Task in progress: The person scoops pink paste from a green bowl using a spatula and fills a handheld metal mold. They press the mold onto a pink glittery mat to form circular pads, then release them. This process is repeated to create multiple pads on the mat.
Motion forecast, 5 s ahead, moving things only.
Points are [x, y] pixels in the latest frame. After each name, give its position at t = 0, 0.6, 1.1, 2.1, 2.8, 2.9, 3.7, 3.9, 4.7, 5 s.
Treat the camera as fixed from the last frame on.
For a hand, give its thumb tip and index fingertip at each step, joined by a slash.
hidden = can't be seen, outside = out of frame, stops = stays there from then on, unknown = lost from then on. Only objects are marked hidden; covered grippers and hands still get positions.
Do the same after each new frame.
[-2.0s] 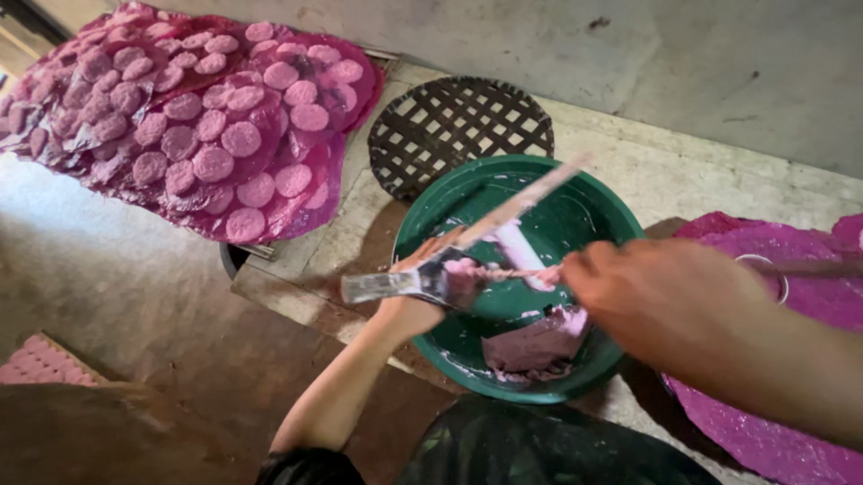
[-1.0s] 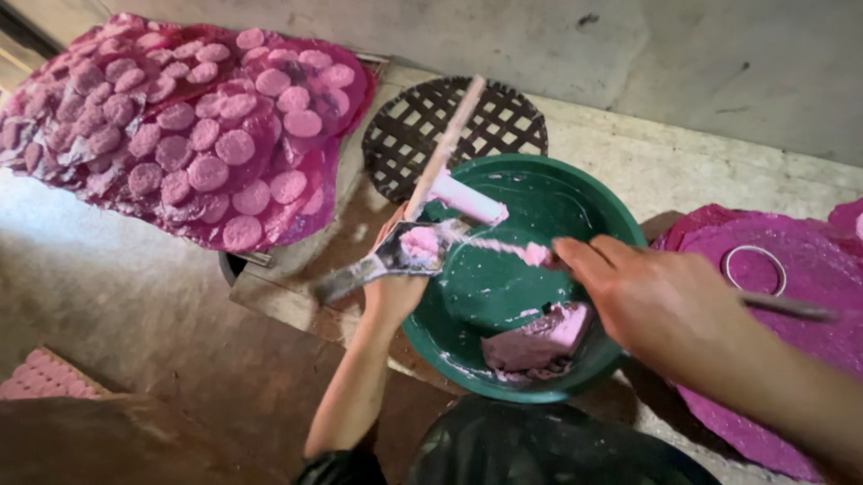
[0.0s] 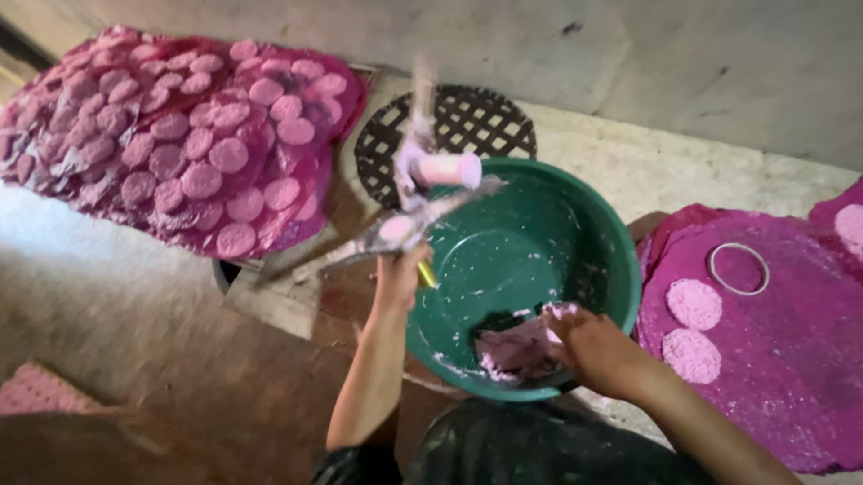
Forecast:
metal hand press mold: [402, 222] [561, 373] [681, 432] outside outside outside [858, 372] [862, 325] [794, 293] [788, 297]
round tray with pink glittery mat: [769, 337] [769, 337] [769, 337] [769, 337] [801, 334] [815, 327] [804, 318] stops
left hand: [429, 246]/[425, 232] [556, 395]/[564, 353] [655, 432]/[649, 380] [715, 301]/[721, 256] [705, 356]/[660, 326] [723, 359]/[676, 320] [773, 266]/[819, 240] [759, 254]/[773, 241] [673, 240]/[690, 239] [671, 232]/[690, 235]
right hand: [554, 344]/[545, 300] [663, 426]/[661, 415] outside/[731, 374] outside outside outside outside/[848, 421] outside [849, 305]/outside [839, 313]/[838, 348]

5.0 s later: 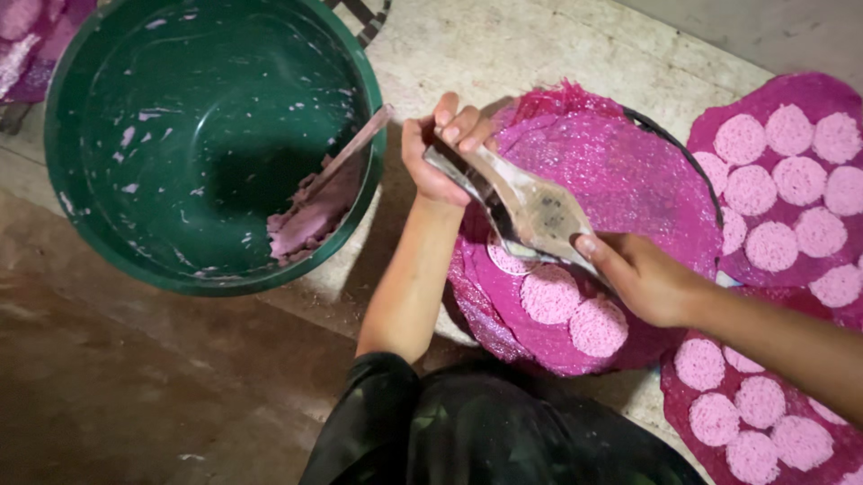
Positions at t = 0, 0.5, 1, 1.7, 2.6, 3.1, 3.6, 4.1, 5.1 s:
metal hand press mold: [537, 216] [551, 211] [608, 201] [727, 206] [564, 161] [551, 145] [565, 139] [573, 162] outside
small white ring: [514, 248] [514, 248] [514, 248] [543, 185] [533, 189] [533, 189] [533, 189] [533, 189] [611, 154]
left hand: [415, 119]/[439, 125] [438, 115]/[459, 120] [506, 178]/[516, 157] [544, 212]/[547, 134] [461, 82]/[475, 104] [457, 54]/[466, 80] [479, 52]/[487, 78] [462, 80]/[506, 73] [696, 246]/[708, 111]
right hand: [584, 239]/[586, 275] [598, 229]/[610, 280] [680, 262]/[615, 264] [794, 285]/[704, 246] [611, 173]/[620, 219] [593, 165]/[598, 188] [619, 155]/[621, 185] [626, 188]/[613, 214] outside/[793, 373]

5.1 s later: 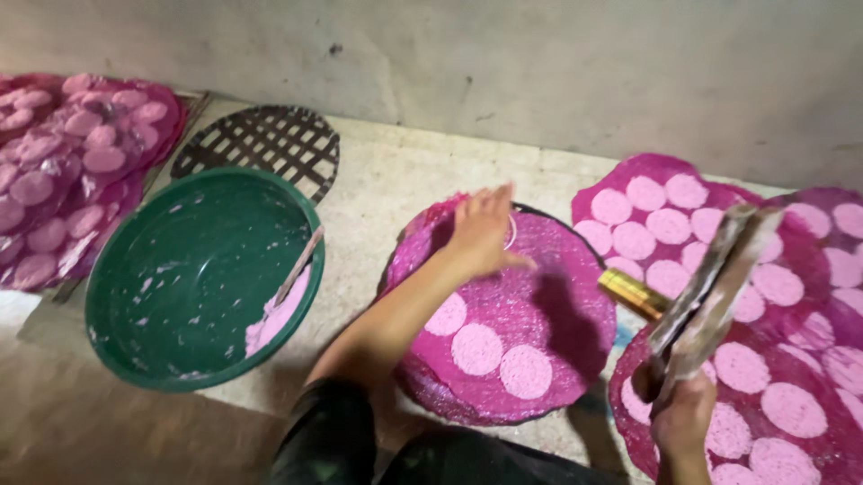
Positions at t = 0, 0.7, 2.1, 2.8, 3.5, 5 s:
metal hand press mold: [694, 317] outside [60, 344] [37, 341] [49, 305] [33, 286]
long metal spatula: [297, 269] [297, 269] [321, 302] [296, 355] [293, 274] [235, 257]
small white ring: [494, 230] [474, 230] stops
left hand: [532, 273]/[506, 183] outside [88, 329]/[85, 304] [74, 327]/[56, 295] [77, 302]/[47, 269] [45, 294]/[3, 253]
right hand: [696, 368]/[655, 374] outside [234, 303]/[238, 294] [183, 347]/[204, 349] [166, 287]/[175, 286] [48, 288]/[28, 273]

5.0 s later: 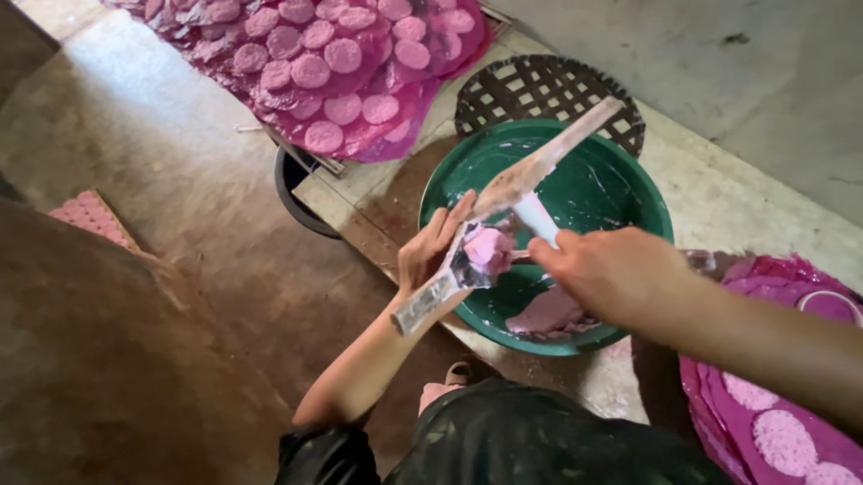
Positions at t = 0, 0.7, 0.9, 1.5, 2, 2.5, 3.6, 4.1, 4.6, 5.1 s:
metal hand press mold: [483, 242] [472, 215] [474, 211] [528, 244] [472, 249] [475, 247] [460, 161] [695, 381] outside outside
long metal spatula: [593, 259] [548, 276] [575, 296] [622, 275] [683, 298] [670, 304] [633, 334] [623, 266] stops
left hand: [489, 254]/[468, 197] [497, 223]/[483, 190] [500, 233]/[493, 195] [532, 242]/[517, 183] [486, 255]/[495, 236] [492, 244]/[492, 210] [483, 186]/[474, 160] [636, 412]/[665, 364] outside outside
right hand: [572, 278]/[534, 244] [557, 304]/[544, 260] [587, 314]/[573, 278] [612, 277]/[600, 267] [636, 306]/[619, 280] [606, 302]/[604, 289] [610, 332]/[601, 311] outside/[801, 266] outside outside

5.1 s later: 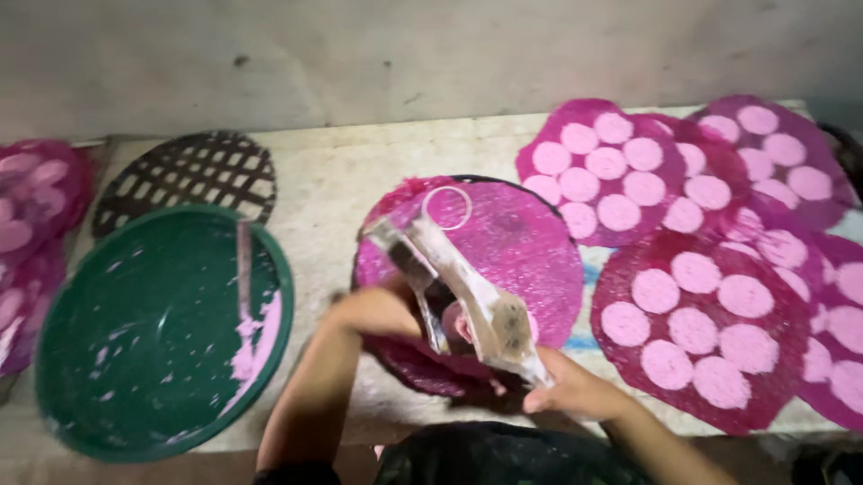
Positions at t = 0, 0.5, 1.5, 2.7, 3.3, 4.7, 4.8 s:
metal hand press mold: [479, 321] [606, 296] [576, 254] [434, 276] [432, 270] [479, 247] [511, 235]
small white ring: [446, 209] [446, 209] [428, 313] stops
round tray with pink glittery mat: [469, 280] [452, 289] [465, 261] stops
left hand: [437, 328]/[454, 281] [356, 256]/[365, 248] [439, 350]/[404, 290] [311, 262]/[327, 254] [319, 254]/[334, 250] [421, 307]/[396, 261] [441, 340]/[411, 278]
right hand: [524, 409]/[495, 360] [608, 382]/[614, 346] [580, 331]/[558, 290] [472, 266]/[496, 307] [468, 273]/[488, 278] [535, 271]/[499, 280] [559, 264]/[516, 268]

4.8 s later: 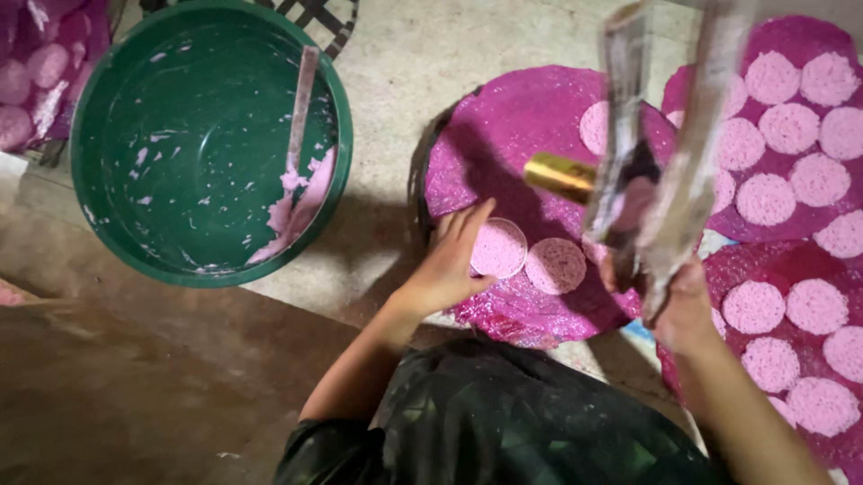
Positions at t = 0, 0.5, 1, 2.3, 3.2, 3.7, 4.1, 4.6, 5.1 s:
metal hand press mold: [645, 202] [691, 204] [524, 175] [491, 160] [493, 162] [745, 230] outside [547, 469] [350, 437]
small white ring: [496, 248] [478, 180] [474, 193] [474, 193] [474, 193] [484, 209] [561, 196] [540, 217] [540, 217]
left hand: [495, 280]/[488, 201] [480, 216]/[460, 139] [416, 86]/[435, 93] [395, 98]/[406, 117] [337, 135]/[386, 107] [502, 231]/[464, 170] [583, 235]/[566, 149] [551, 471]/[597, 446] [321, 401]/[339, 383]
right hand: [696, 273]/[626, 243] [742, 280]/[672, 245] [572, 181]/[579, 232] [532, 165]/[554, 199] [558, 187]/[533, 210] [772, 299]/[694, 267] outside/[778, 331] outside outside

